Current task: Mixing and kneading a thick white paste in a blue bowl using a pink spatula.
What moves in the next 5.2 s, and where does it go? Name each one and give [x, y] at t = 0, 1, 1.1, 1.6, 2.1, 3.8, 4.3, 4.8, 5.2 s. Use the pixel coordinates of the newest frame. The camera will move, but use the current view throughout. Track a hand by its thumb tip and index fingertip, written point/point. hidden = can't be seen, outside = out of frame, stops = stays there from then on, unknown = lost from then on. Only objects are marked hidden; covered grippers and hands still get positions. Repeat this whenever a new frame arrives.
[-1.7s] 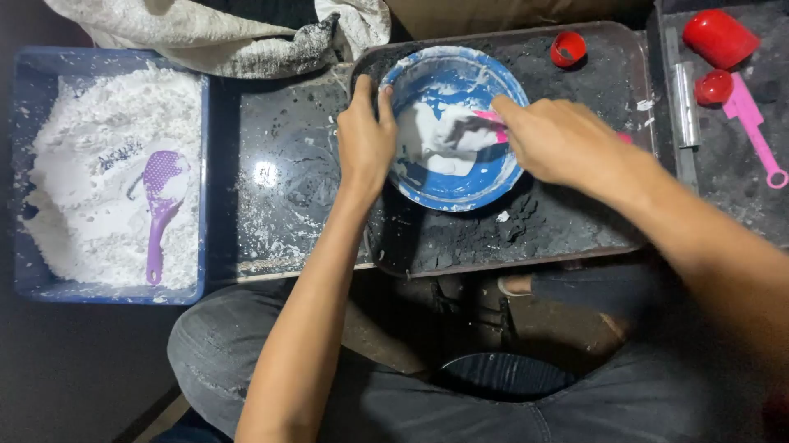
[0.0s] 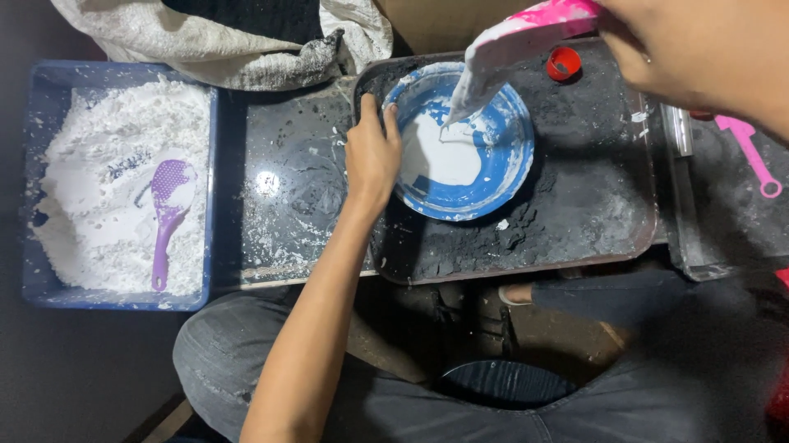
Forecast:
pink plastic spatula: [555, 20] [576, 11] [577, 10] [570, 9] [562, 8] hidden [571, 13] [595, 23] [557, 66]
left hand: [388, 109]/[384, 107] [388, 109]/[384, 113] [388, 108]/[384, 113] [388, 108]/[385, 114] [389, 109]/[385, 114] [444, 173]/[441, 125] [442, 165]/[435, 135] [455, 135]/[436, 133] [441, 152]/[434, 151]

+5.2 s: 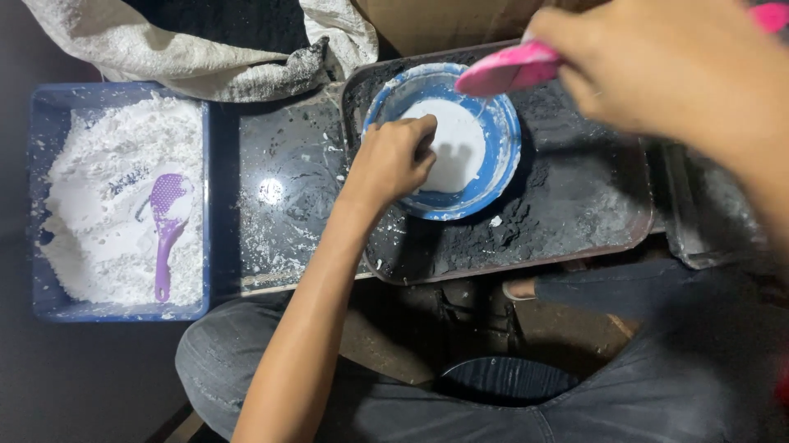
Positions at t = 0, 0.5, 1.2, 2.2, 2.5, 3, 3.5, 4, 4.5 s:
pink plastic spatula: [533, 63] [463, 104] [456, 97] [442, 106] [436, 110] [425, 116] [417, 123] [416, 144] [417, 173]
left hand: [427, 153]/[419, 153] [396, 147]/[413, 127] [377, 130]/[373, 105] [375, 128]/[373, 106] [375, 131]/[374, 102] [376, 138]/[370, 101] [376, 125]/[373, 103] [376, 129]/[374, 102] [374, 133]/[375, 105]
right hand: [573, 70]/[558, 52] [490, 107]/[482, 85] [477, 106]/[476, 102] [459, 122]/[454, 115] [455, 122]/[440, 101] [442, 123]/[435, 124] [433, 134]/[430, 136] [426, 150]/[426, 152] [447, 176]/[421, 162]

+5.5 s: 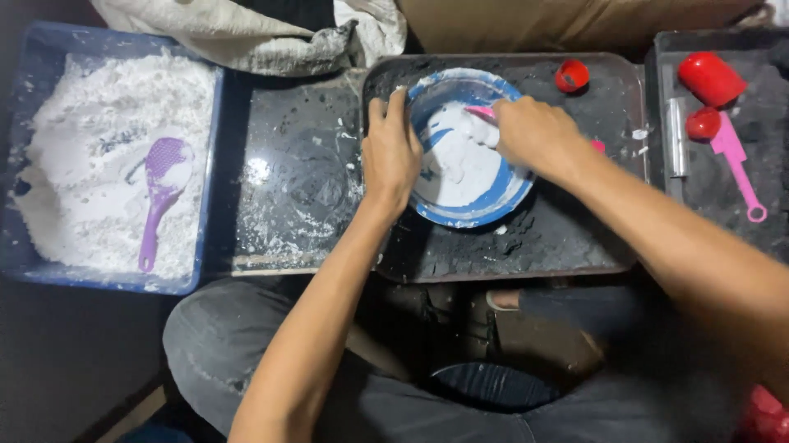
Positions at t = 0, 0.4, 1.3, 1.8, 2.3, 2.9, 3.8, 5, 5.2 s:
pink plastic spatula: [488, 114] [477, 115] [458, 148] [455, 155] [454, 164] [454, 172] [549, 93] [568, 106] [552, 132]
left hand: [403, 115]/[404, 88] [402, 114]/[403, 87] [400, 123]/[401, 89] [400, 123]/[401, 91] [399, 123]/[400, 90] [400, 120]/[406, 86] [405, 116]/[404, 83] [412, 139]/[402, 117] [407, 172]/[394, 154]
right hand: [506, 132]/[506, 131] [495, 131]/[499, 133] [472, 161]/[475, 168] [465, 171]/[473, 181] [463, 183]/[463, 190] [462, 184]/[462, 192] [589, 107]/[586, 73] [616, 112]/[590, 85] [585, 163]/[576, 125]

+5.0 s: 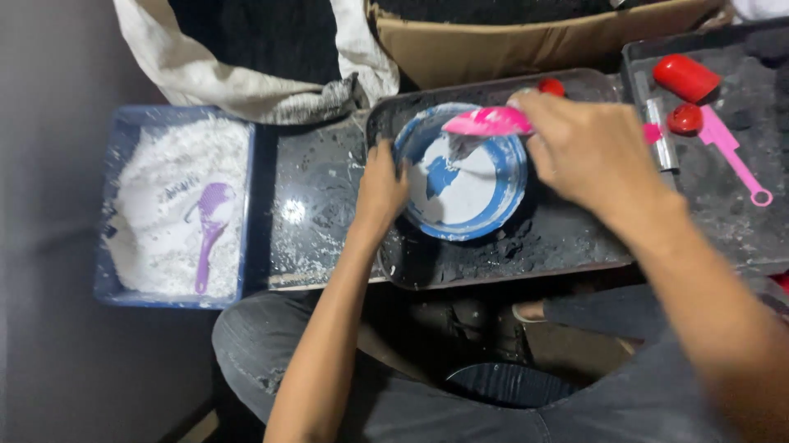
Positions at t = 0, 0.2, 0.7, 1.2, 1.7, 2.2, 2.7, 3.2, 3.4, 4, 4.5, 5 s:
pink plastic spatula: [505, 122] [498, 143] [486, 189] [478, 166] [498, 145] [486, 136] [495, 108] [501, 102] [504, 102] [510, 96] [511, 93] [518, 87]
left hand: [402, 164]/[393, 148] [401, 192]/[390, 178] [416, 206]/[400, 195] [396, 202]/[384, 194] [395, 187]/[390, 180] [392, 159]/[389, 147] [392, 158]/[391, 150] [388, 157]/[385, 152] stops
right hand: [542, 122]/[518, 105] [529, 164]/[515, 135] [513, 197]/[495, 175] [508, 164]/[493, 147] [537, 149]/[518, 137] [522, 133]/[504, 126] [540, 98]/[511, 81] [560, 99]/[516, 70] [560, 109]/[518, 72] [569, 102]/[529, 67] [573, 104]/[533, 65] [573, 102]/[537, 59]

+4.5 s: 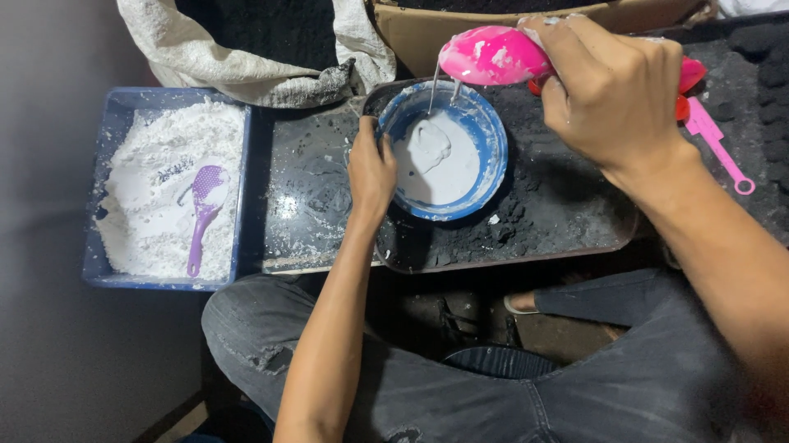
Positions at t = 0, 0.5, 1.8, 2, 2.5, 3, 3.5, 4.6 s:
pink plastic spatula: [514, 57] [521, 51] [526, 51] [526, 52] [528, 51] [530, 51] [530, 50] [473, 143]
right hand: [578, 68]/[537, 26] [578, 66]/[541, 19] [584, 67]/[551, 23] [582, 67]/[552, 23] [583, 67]/[551, 22] [581, 65]/[549, 18] [581, 65]/[553, 22] [498, 151]/[490, 145]

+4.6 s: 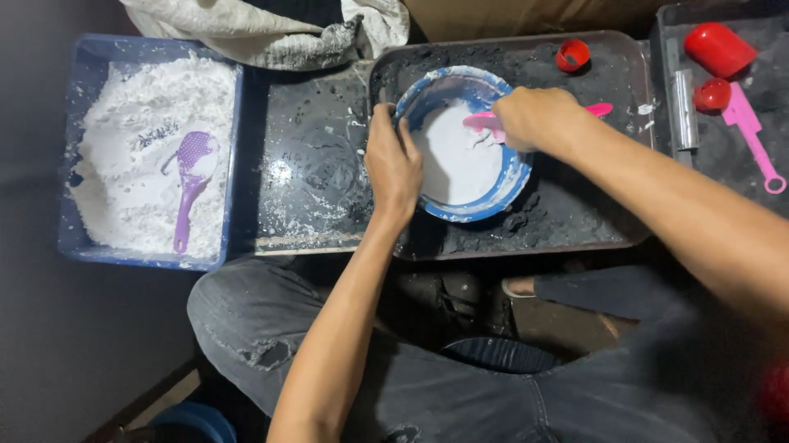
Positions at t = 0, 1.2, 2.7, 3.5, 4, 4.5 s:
pink plastic spatula: [491, 122] [482, 165] [480, 127] [474, 99] [447, 135] [448, 174]
right hand: [519, 133]/[509, 125] [494, 182]/[503, 185] [497, 156]/[489, 146] [494, 115]/[494, 125] [458, 151]/[462, 155] [468, 184]/[464, 181]

